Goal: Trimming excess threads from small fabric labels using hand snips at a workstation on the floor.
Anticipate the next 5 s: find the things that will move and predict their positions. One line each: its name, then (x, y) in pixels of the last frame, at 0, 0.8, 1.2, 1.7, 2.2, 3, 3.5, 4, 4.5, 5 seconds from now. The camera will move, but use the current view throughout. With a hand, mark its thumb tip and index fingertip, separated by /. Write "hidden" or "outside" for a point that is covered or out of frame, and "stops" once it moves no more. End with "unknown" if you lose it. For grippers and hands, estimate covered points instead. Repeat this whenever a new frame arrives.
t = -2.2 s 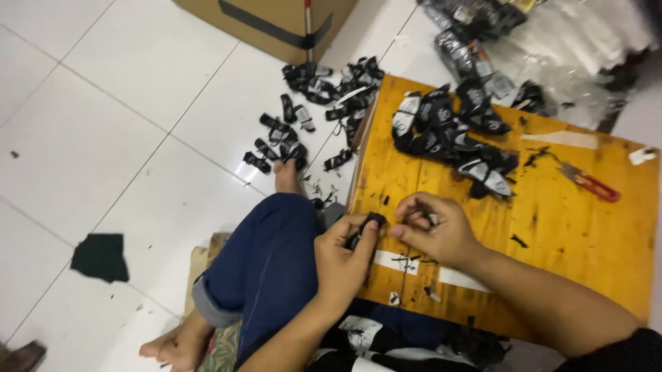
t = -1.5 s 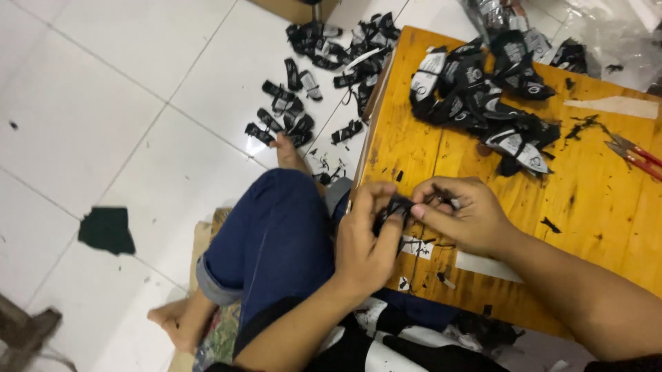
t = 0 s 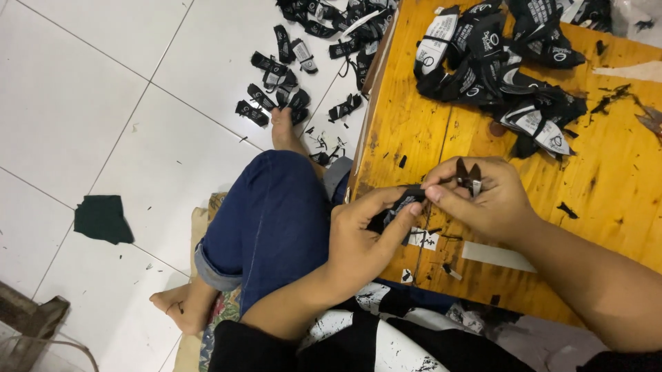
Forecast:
black printed fabric label: (403, 206) (400, 211) (397, 205) (388, 203) (396, 206) (397, 206) (399, 207) (398, 206) (398, 207) (397, 212)
black thread snips: (469, 181) (465, 182) (465, 182) (431, 191) (424, 198) (424, 201) stops
left hand: (417, 204)/(420, 194) (428, 222)/(425, 213) (414, 204)/(400, 166) (404, 202)/(410, 196) (406, 202)/(410, 193) (416, 199)/(418, 198) (415, 198)/(419, 198) (416, 200)/(420, 200) (414, 201)/(418, 200) (416, 210)/(419, 209)
right hand: (423, 190)/(422, 182) (427, 197)/(423, 192) (426, 194)/(419, 192) (442, 185)/(435, 219) (431, 200)/(450, 227) (431, 189)/(444, 229) (429, 189)/(450, 229) (427, 188)/(451, 227) (427, 186)/(452, 226) (430, 200)/(448, 233)

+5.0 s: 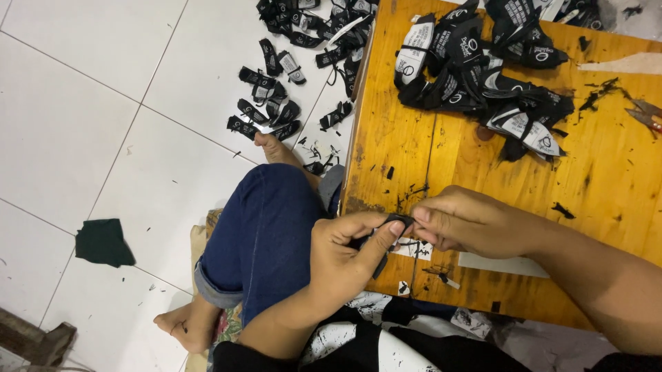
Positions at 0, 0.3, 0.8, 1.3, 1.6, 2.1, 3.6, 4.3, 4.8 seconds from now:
black printed fabric label: (383, 231) (385, 231) (384, 229) (387, 230) (388, 230) (389, 229) (398, 234) (400, 219) (406, 222)
black thread snips: (414, 221) (413, 221) (413, 220) (414, 222) (414, 222) (414, 220) (440, 195) (456, 184) (451, 181)
left hand: (401, 229)/(405, 227) (401, 227)/(407, 227) (402, 225)/(406, 224) (404, 228)/(408, 224) (405, 228)/(410, 227) (405, 228)/(407, 224) (392, 224)/(400, 240) (397, 235)/(400, 201) (399, 236)/(401, 196)
right hand: (417, 216)/(438, 247) (418, 220)/(436, 247) (418, 220)/(435, 249) (417, 219)/(433, 251) (418, 220)/(435, 251) (417, 216)/(438, 248) (408, 221)/(409, 219) (420, 221)/(422, 192) (416, 202)/(416, 188)

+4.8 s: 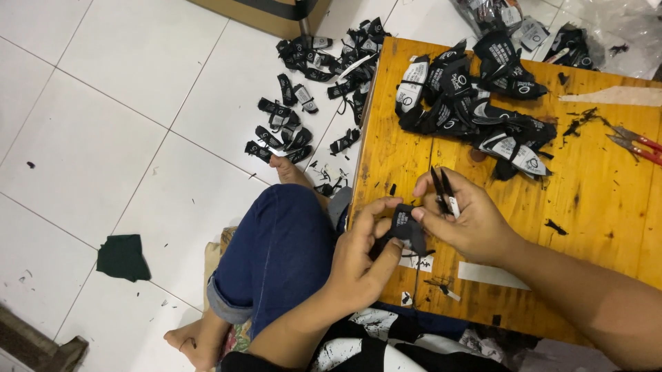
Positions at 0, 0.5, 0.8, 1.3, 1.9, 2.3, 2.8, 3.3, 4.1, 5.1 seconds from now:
black printed fabric label: (405, 229) (396, 215) (395, 215) (394, 224) (393, 222) (397, 220) (396, 220) (398, 242) (394, 236) (393, 239)
black thread snips: (446, 194) (447, 206) (453, 213) (450, 206) (461, 192) (444, 209) (448, 201) (446, 226) (453, 218) (463, 229)
left hand: (398, 241)/(400, 205) (392, 229)/(382, 195) (397, 231)/(384, 209) (408, 239)/(396, 203) (396, 228)/(392, 215) (397, 232)/(388, 204) (388, 227)/(366, 202) (401, 243)/(389, 193) (396, 233)/(417, 238) (384, 226)/(391, 215)
right hand: (416, 213)/(415, 200) (407, 243)/(416, 226) (412, 228)/(419, 213) (409, 224)/(413, 209) (426, 201)/(421, 202) (409, 235)/(404, 199) (422, 223)/(422, 226) (407, 252)/(411, 252) (408, 234)/(406, 227) (410, 233)/(415, 220)

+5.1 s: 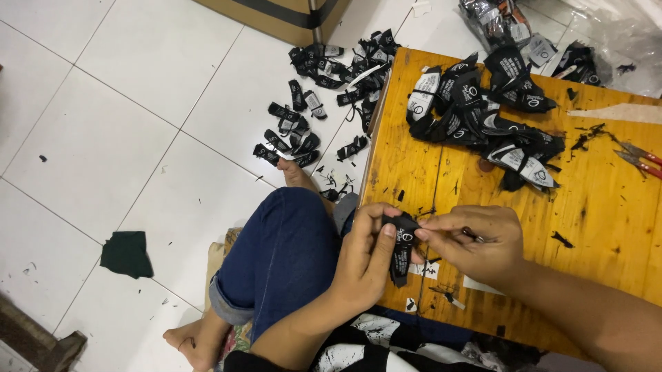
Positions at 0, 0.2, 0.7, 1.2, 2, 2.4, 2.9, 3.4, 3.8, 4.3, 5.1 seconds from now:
black printed fabric label: (402, 243) (398, 240) (401, 234) (403, 233) (397, 230) (396, 231) (392, 231) stops
black thread snips: (473, 236) (473, 241) (467, 212) (462, 206) (494, 175) (461, 213) (495, 170) (424, 223) stops
left hand: (395, 229)/(401, 218) (382, 224)/(374, 207) (415, 240)/(422, 248) (420, 243)/(426, 241) (415, 236)/(421, 250) (415, 236)/(419, 253) (409, 234)/(415, 257) (405, 228)/(412, 253) (407, 233)/(411, 227) stops
right hand: (419, 238)/(425, 225) (420, 243)/(427, 231) (425, 230)/(424, 227) (436, 219)/(426, 220) (462, 183)/(457, 188) (423, 229)/(418, 225) (456, 184)/(448, 184) (430, 215)/(434, 252) (427, 207)/(445, 254) (427, 207)/(447, 255) (429, 208)/(453, 256)

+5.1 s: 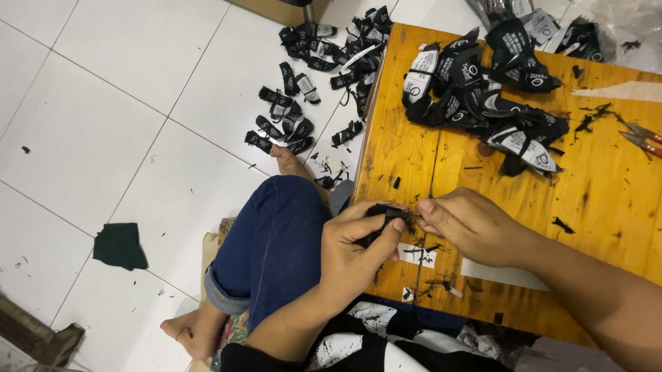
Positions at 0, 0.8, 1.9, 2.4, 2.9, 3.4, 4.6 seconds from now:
black thread snips: (417, 215) (417, 215) (416, 218) (417, 218) (417, 218) (419, 218) (453, 204)
left hand: (404, 224)/(408, 220) (403, 224)/(409, 219) (412, 229)/(416, 227) (413, 229)/(417, 227) (411, 229)/(419, 225) (413, 231)/(421, 232) (410, 228)/(417, 222)
right hand: (425, 196)/(449, 246) (423, 196)/(450, 245) (423, 198)/(452, 247) (422, 197)/(451, 246) (420, 208)/(447, 243) (421, 206)/(449, 242) (419, 239)/(418, 214)

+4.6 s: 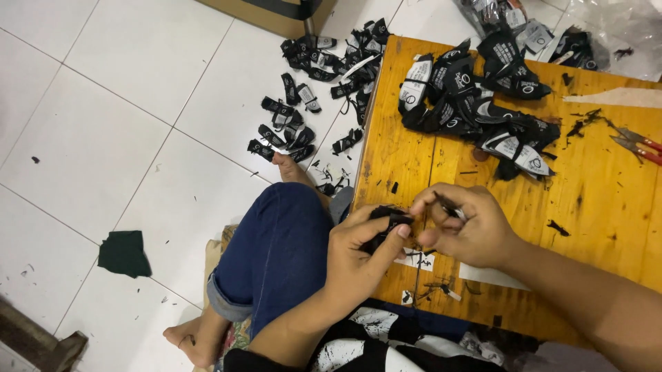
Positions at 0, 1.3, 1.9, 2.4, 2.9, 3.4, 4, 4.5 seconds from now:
black thread snips: (449, 207) (458, 220) (452, 200) (452, 199) (449, 200) (439, 208) (414, 220) (413, 219)
left hand: (407, 230)/(413, 224) (386, 223)/(397, 208) (402, 229)/(401, 232) (406, 230)/(408, 229) (404, 228)/(403, 228) (399, 224)/(401, 217) (394, 222)/(397, 223) (394, 223)/(397, 223)
right hand: (416, 241)/(415, 217) (408, 227)/(412, 212) (420, 216)/(416, 218) (416, 218)/(413, 218) (418, 209)/(421, 219) (434, 187)/(421, 232) (418, 200)/(436, 247) (417, 201)/(440, 247)

